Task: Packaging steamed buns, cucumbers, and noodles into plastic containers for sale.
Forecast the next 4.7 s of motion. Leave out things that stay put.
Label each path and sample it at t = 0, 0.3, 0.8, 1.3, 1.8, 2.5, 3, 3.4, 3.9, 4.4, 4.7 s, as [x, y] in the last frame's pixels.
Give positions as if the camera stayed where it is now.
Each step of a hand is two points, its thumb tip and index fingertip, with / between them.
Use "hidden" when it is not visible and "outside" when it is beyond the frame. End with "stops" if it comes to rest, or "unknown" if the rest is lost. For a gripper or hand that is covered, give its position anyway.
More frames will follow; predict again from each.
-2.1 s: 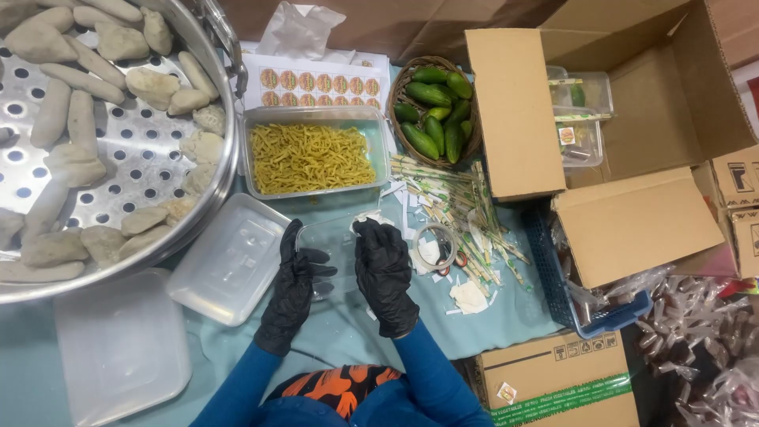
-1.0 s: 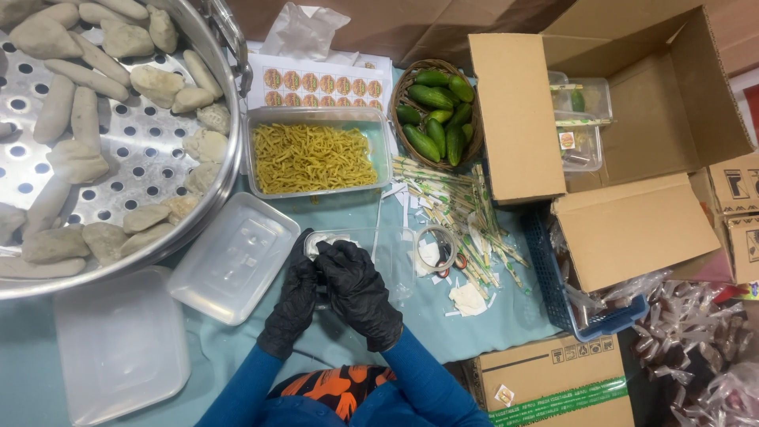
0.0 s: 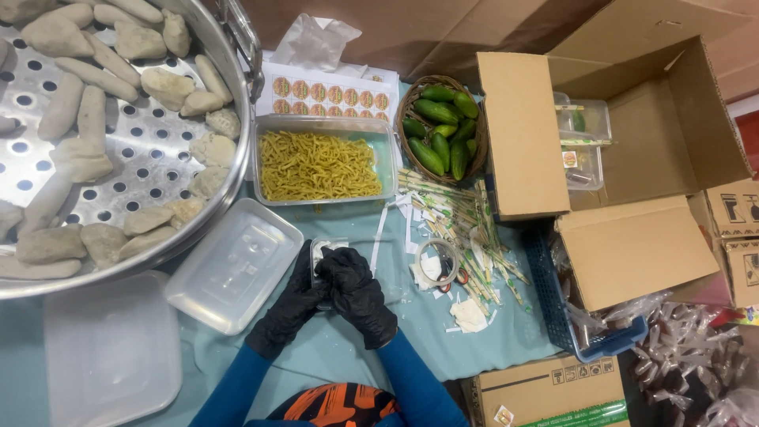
white paper tissue: [326, 249] [327, 249] [320, 247] [319, 269] [326, 274] [319, 275] [350, 246] [347, 247] [323, 275] [348, 280] [334, 257]
left hand: [329, 269]/[325, 247] [325, 274]/[326, 243] [323, 284]/[304, 239] [330, 276]/[309, 238] [343, 281]/[318, 249] [330, 292]/[315, 264] [333, 303]/[316, 287] [334, 301]/[315, 289] [320, 282]/[309, 271] [330, 299]/[315, 275] [327, 299]/[311, 273]
right hand: [322, 289]/[319, 261] [331, 268]/[327, 247] [325, 265]/[318, 243] [318, 290]/[315, 269] [333, 296]/[325, 282] [317, 291]/[311, 264] [352, 282]/[342, 254] [358, 260]/[335, 248] [331, 300]/[320, 280] [353, 298]/[347, 279] [329, 292]/[310, 268]

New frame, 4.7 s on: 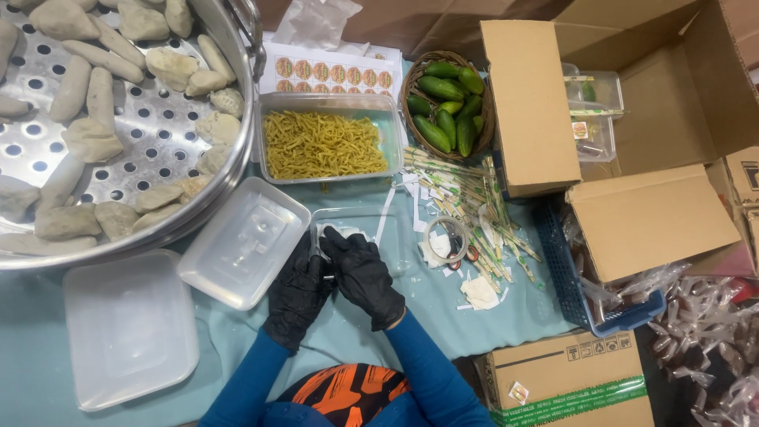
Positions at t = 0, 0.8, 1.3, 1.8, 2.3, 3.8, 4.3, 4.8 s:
white paper tissue: [343, 234] [383, 221] [364, 242] [345, 263] [383, 232] [430, 234] stops
long pale steamed bun: [70, 90] [70, 90] [70, 90] [70, 90] [70, 90] [70, 90] [70, 77] [58, 64]
left hand: [337, 274]/[321, 247] [349, 276]/[324, 244] [348, 264]/[318, 248] [344, 271]/[321, 247] [349, 266]/[323, 244] [154, 184]/[108, 164] [42, 50]/[12, 54] [60, 47]/[18, 40]
right hand: [339, 268]/[319, 245] [359, 253]/[363, 235] [366, 272]/[383, 265] [345, 277]/[349, 263] [389, 242]/[383, 228] [425, 256]/[425, 241] [421, 262]/[422, 244] [419, 260]/[421, 241]

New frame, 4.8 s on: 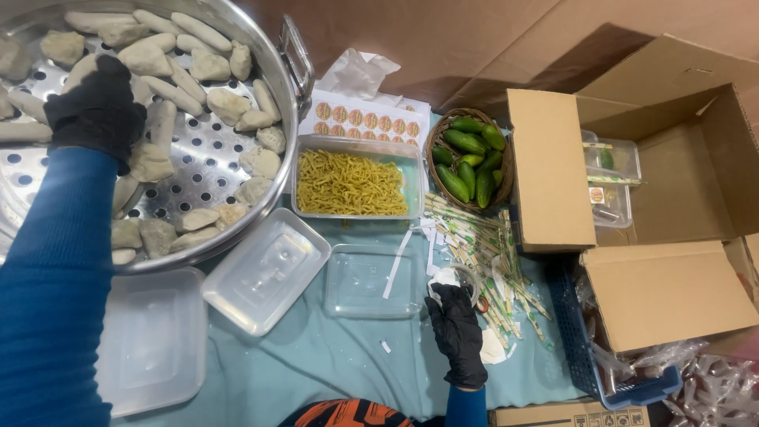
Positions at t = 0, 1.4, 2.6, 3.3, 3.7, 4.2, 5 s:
white paper tissue: [444, 280] [448, 295] stops
long pale steamed bun: [139, 97] [353, 299] stops
small lumpy steamed bun: [254, 120] [254, 120] [254, 120] [254, 120] [254, 120] [263, 121] [365, 301]
left hand: [146, 85]/[113, 78] [342, 307]/[339, 280] unknown
right hand: [433, 306]/[437, 287] [370, 301]/[364, 288] [395, 297]/[390, 283] [393, 298]/[388, 285] [392, 298]/[387, 284] [391, 301]/[386, 286] [370, 307]/[368, 282]

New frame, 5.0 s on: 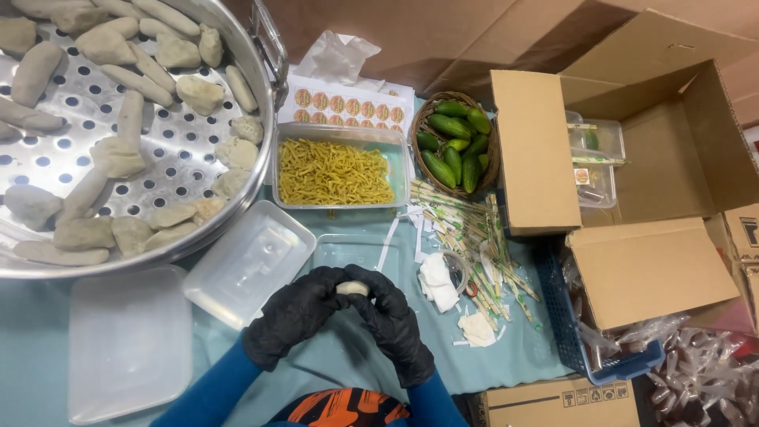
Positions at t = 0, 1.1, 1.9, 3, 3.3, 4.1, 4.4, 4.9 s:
small lumpy steamed bun: [351, 288] [330, 266] stops
oval lumpy steamed bun: [172, 215] [172, 215] [172, 215] [172, 215] [172, 215] [171, 212] [166, 195] [325, 279]
left hand: [352, 294]/[358, 277] [318, 309]/[321, 285] [326, 309]/[325, 285] [230, 168]/[199, 168] [232, 175]/[204, 188] [172, 235]/[181, 192] [176, 195]/[160, 192] [316, 283]/[314, 254]
right hand: [356, 294]/[352, 269] [339, 274]/[342, 250] [342, 272]/[339, 247] [352, 283]/[348, 263] [353, 283]/[347, 263] [353, 282]/[349, 263] [354, 283]/[349, 263] [348, 298]/[338, 264]

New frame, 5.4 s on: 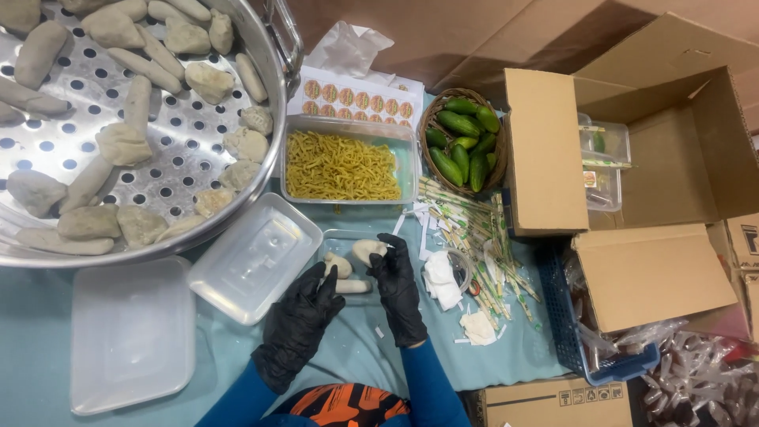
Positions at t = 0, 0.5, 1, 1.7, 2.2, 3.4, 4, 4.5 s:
oval lumpy steamed bun: [369, 250] [351, 246] [343, 246] stops
left hand: [338, 298]/[332, 269] [341, 293]/[340, 262] [352, 298]/[341, 261] [354, 296]/[341, 258] [350, 298]/[337, 259] stops
right hand: [373, 256]/[378, 239] [356, 247]/[366, 236] [349, 248]/[357, 239] [345, 252]/[345, 255] [350, 269]/[357, 250] [368, 282]/[367, 254] [376, 264]/[365, 242] [442, 166]/[447, 155]

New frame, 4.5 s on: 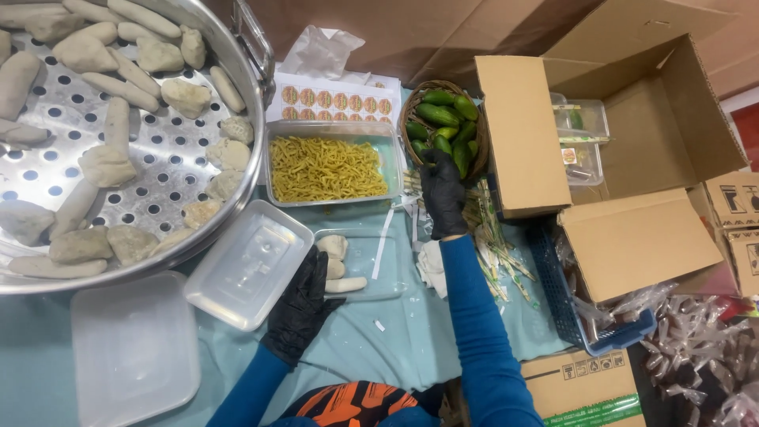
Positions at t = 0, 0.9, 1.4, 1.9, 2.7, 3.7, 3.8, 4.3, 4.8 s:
left hand: [340, 295]/[329, 258] [326, 261]/[341, 256] [328, 258]/[332, 280] [322, 254]/[339, 268] [316, 250]/[339, 264] [327, 281]/[316, 255] [332, 284]/[318, 255] [322, 272]/[330, 276] [319, 275]/[326, 261]
right hand: [421, 157]/[425, 146] [469, 148]/[462, 129] [425, 136]/[430, 134] [471, 139]/[472, 141] [454, 165]/[460, 157] [465, 143]/[469, 127] [461, 148]/[470, 129] [451, 141]/[462, 125] [456, 123]/[460, 112]

